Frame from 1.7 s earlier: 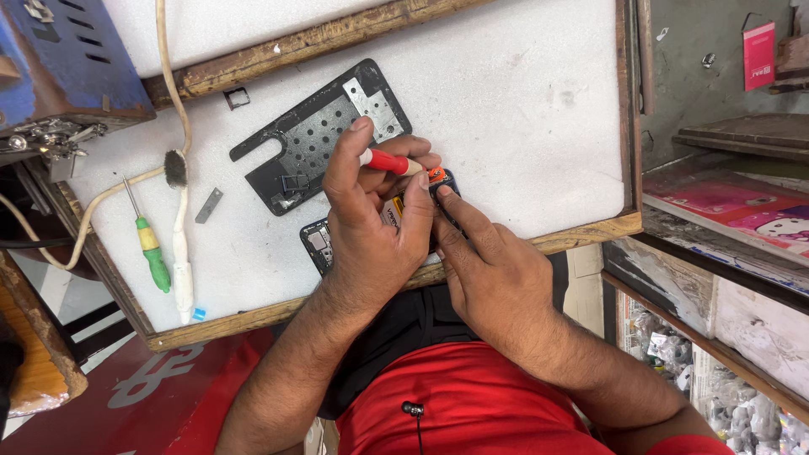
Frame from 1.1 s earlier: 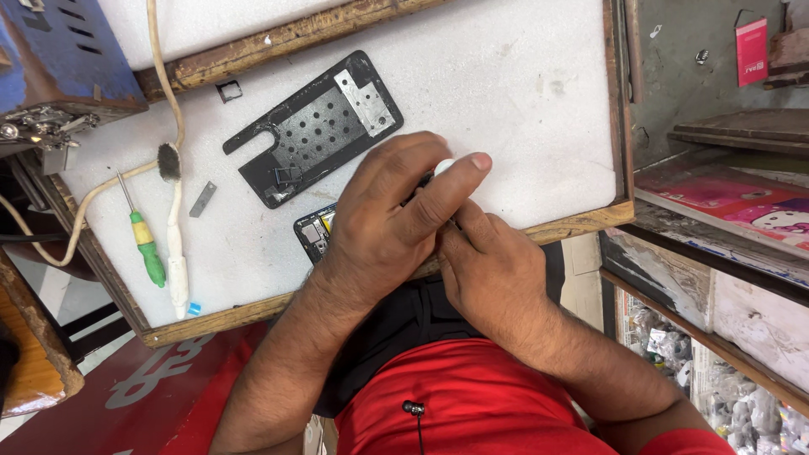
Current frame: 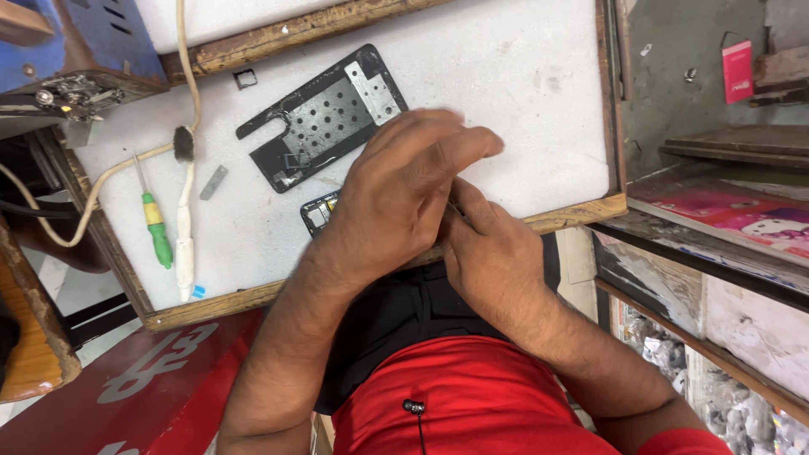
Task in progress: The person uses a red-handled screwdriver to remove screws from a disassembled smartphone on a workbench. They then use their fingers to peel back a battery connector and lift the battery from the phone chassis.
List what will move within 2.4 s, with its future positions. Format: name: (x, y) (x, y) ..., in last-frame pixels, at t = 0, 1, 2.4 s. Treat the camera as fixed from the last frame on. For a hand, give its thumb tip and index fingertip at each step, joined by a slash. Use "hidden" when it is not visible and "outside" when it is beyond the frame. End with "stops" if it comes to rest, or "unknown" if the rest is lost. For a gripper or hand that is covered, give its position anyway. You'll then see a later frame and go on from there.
left hand: (468, 161)/(502, 132) (474, 170)/(504, 145) (405, 246)/(404, 192)
right hand: (453, 231)/(442, 204) (457, 231)/(451, 210) (438, 230)/(431, 182)

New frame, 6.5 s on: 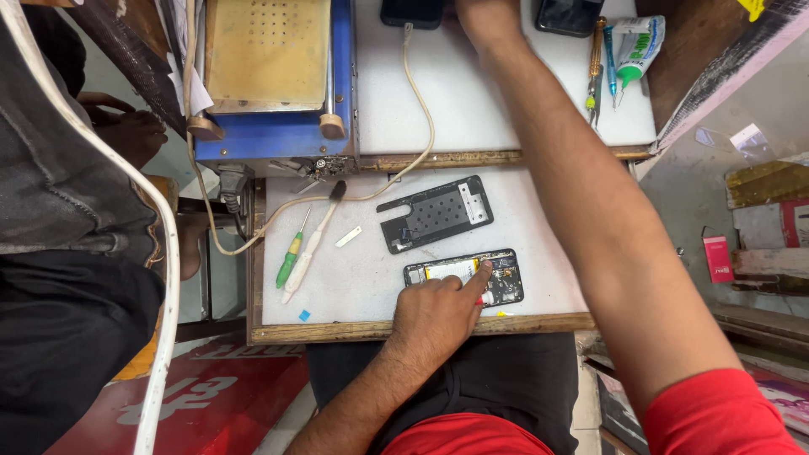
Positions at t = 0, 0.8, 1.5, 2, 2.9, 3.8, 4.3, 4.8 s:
red-handled screwdriver with orange tip attachment: (480, 301) (484, 299) (487, 302) (462, 293) (370, 269) (400, 207) (460, 261) (471, 269)
left hand: (481, 304)/(484, 265) (485, 306)/(489, 264) (485, 305)/(491, 267) (474, 293)/(477, 255) (387, 267)/(342, 242) (412, 211)/(377, 184) (479, 269)/(428, 231) (491, 281)/(444, 240)

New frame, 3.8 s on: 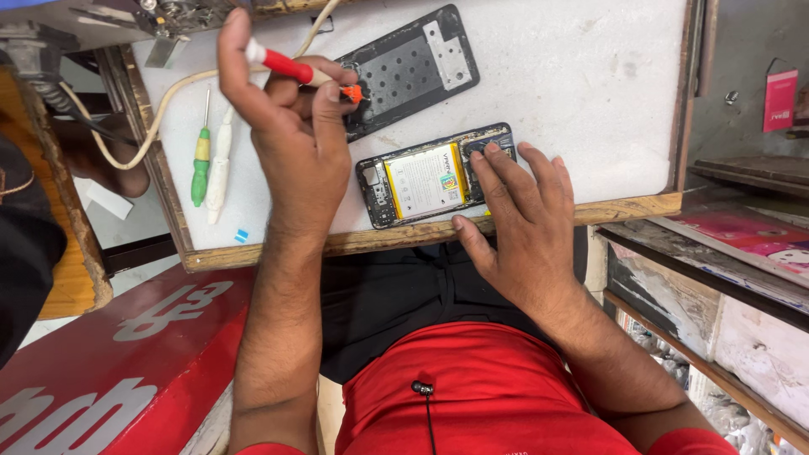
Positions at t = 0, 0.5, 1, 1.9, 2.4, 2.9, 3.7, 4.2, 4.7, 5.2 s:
red-handled screwdriver with orange tip attachment: (303, 73) (409, 149) (425, 158) (437, 183) (436, 185) (424, 106) (451, 76) (412, 78) (393, 102) (403, 106)
left hand: (330, 79)/(244, 34) (437, 157)/(358, 107) (455, 172)/(382, 119) (466, 197)/(402, 143) (466, 200)/(402, 153) (456, 116)/(370, 60) (483, 85)/(424, 12) (437, 97)/(372, 33) (416, 122)/(358, 66) (420, 129)/(371, 65)
right hand: (456, 221)/(476, 159) (477, 201)/(492, 169) (478, 206)/(492, 189) (476, 208)/(491, 202) (473, 209)/(489, 197) (442, 229)/(461, 176) (426, 223)/(447, 154) (438, 227)/(451, 175) (510, 176)/(510, 148) (505, 169)/(500, 136)

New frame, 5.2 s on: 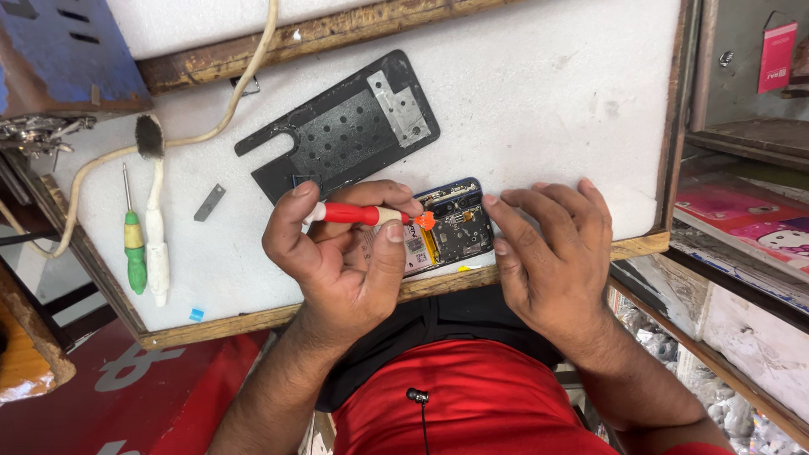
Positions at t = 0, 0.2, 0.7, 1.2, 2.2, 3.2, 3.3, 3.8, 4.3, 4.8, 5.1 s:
red-handled screwdriver with orange tip attachment: (370, 215) (377, 219) (347, 212) (421, 216) (432, 222) (507, 252) (515, 262) (517, 265) (524, 260) (261, 268) (250, 264)
left hand: (395, 224)/(324, 188) (395, 226)/(328, 194) (372, 216)/(298, 195) (432, 229)/(384, 186) (445, 227)/(414, 197) (526, 279)/(568, 279) (529, 270)/(577, 276) (535, 271)/(583, 285) (527, 264)/(585, 277) (281, 277)/(182, 237) (270, 278)/(232, 228)
right hand: (497, 236)/(489, 202) (491, 234)/(486, 202) (490, 235)/(481, 205) (486, 235)/(476, 202) (486, 238)/(479, 206) (499, 241)/(504, 197) (500, 243)/(502, 199) (500, 242)/(509, 210) (556, 257)/(546, 234) (496, 259)/(489, 238) (431, 268)/(425, 239)

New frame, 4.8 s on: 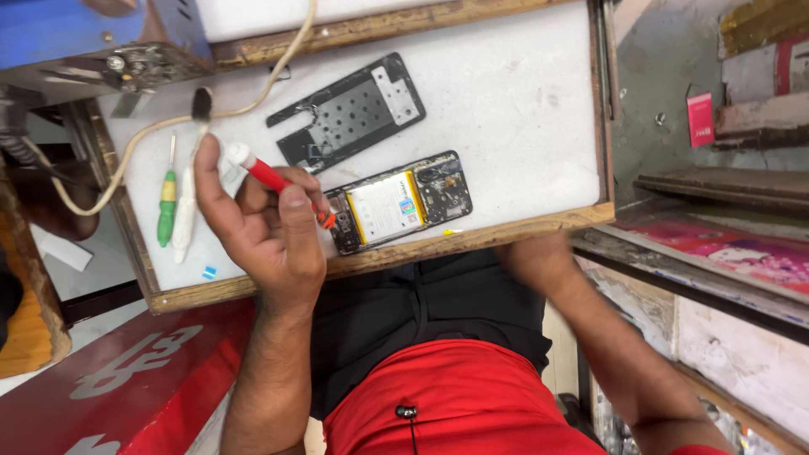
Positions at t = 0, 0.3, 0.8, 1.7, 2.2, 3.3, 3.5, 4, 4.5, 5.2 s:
red-handled screwdriver with orange tip attachment: (281, 185) (268, 193) (268, 186) (245, 211) (249, 168) (255, 169) (285, 192) (375, 208) (383, 207) (390, 217)
left hand: (297, 190)/(220, 153) (284, 203)/(255, 164) (285, 196)/(271, 170) (275, 205)/(273, 190) (274, 163)/(238, 151) (276, 166)/(230, 149) (305, 188)/(248, 167) (386, 213)/(341, 165) (392, 212)/(354, 168) (399, 220)/(368, 186)
right hand: (474, 237)/(468, 221) (417, 243)/(411, 220) (440, 297)/(430, 277) (444, 223)/(442, 207) stops

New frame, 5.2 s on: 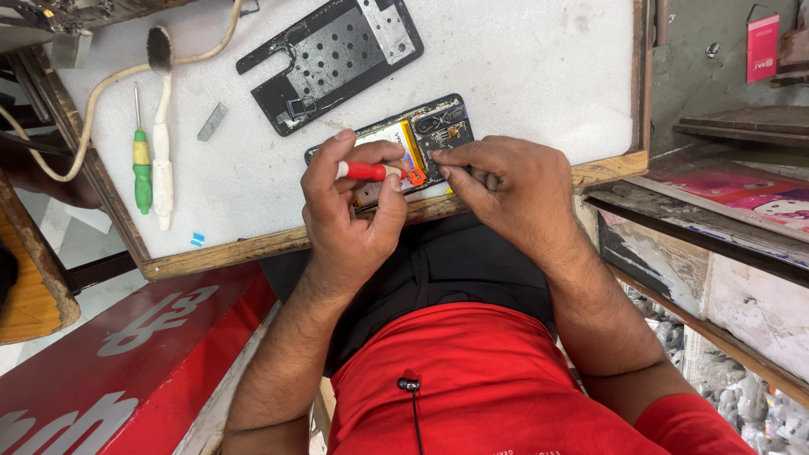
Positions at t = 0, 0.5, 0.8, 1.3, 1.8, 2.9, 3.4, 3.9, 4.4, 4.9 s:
red-handled screwdriver with orange tip attachment: (379, 172) (386, 181) (405, 193) (442, 214) (432, 191) (449, 201) (445, 199) (454, 198) (450, 202) (441, 189)
left hand: (391, 175)/(349, 134) (402, 184)/(360, 151) (421, 197)/(398, 187) (462, 231)/(489, 232) (448, 207)/(475, 200) (462, 209)/(494, 202) (459, 210)/(491, 203) (466, 214)/(507, 207) (458, 210)/(500, 211) (461, 207)/(493, 192)
right hand: (442, 172)/(442, 158) (443, 172)/(443, 157) (443, 172)/(442, 158) (443, 175)/(443, 159) (441, 170)/(443, 154) (451, 178)/(448, 156) (454, 185)/(454, 162) (455, 186)/(460, 164) (456, 184)/(459, 164) (464, 183)/(454, 161)

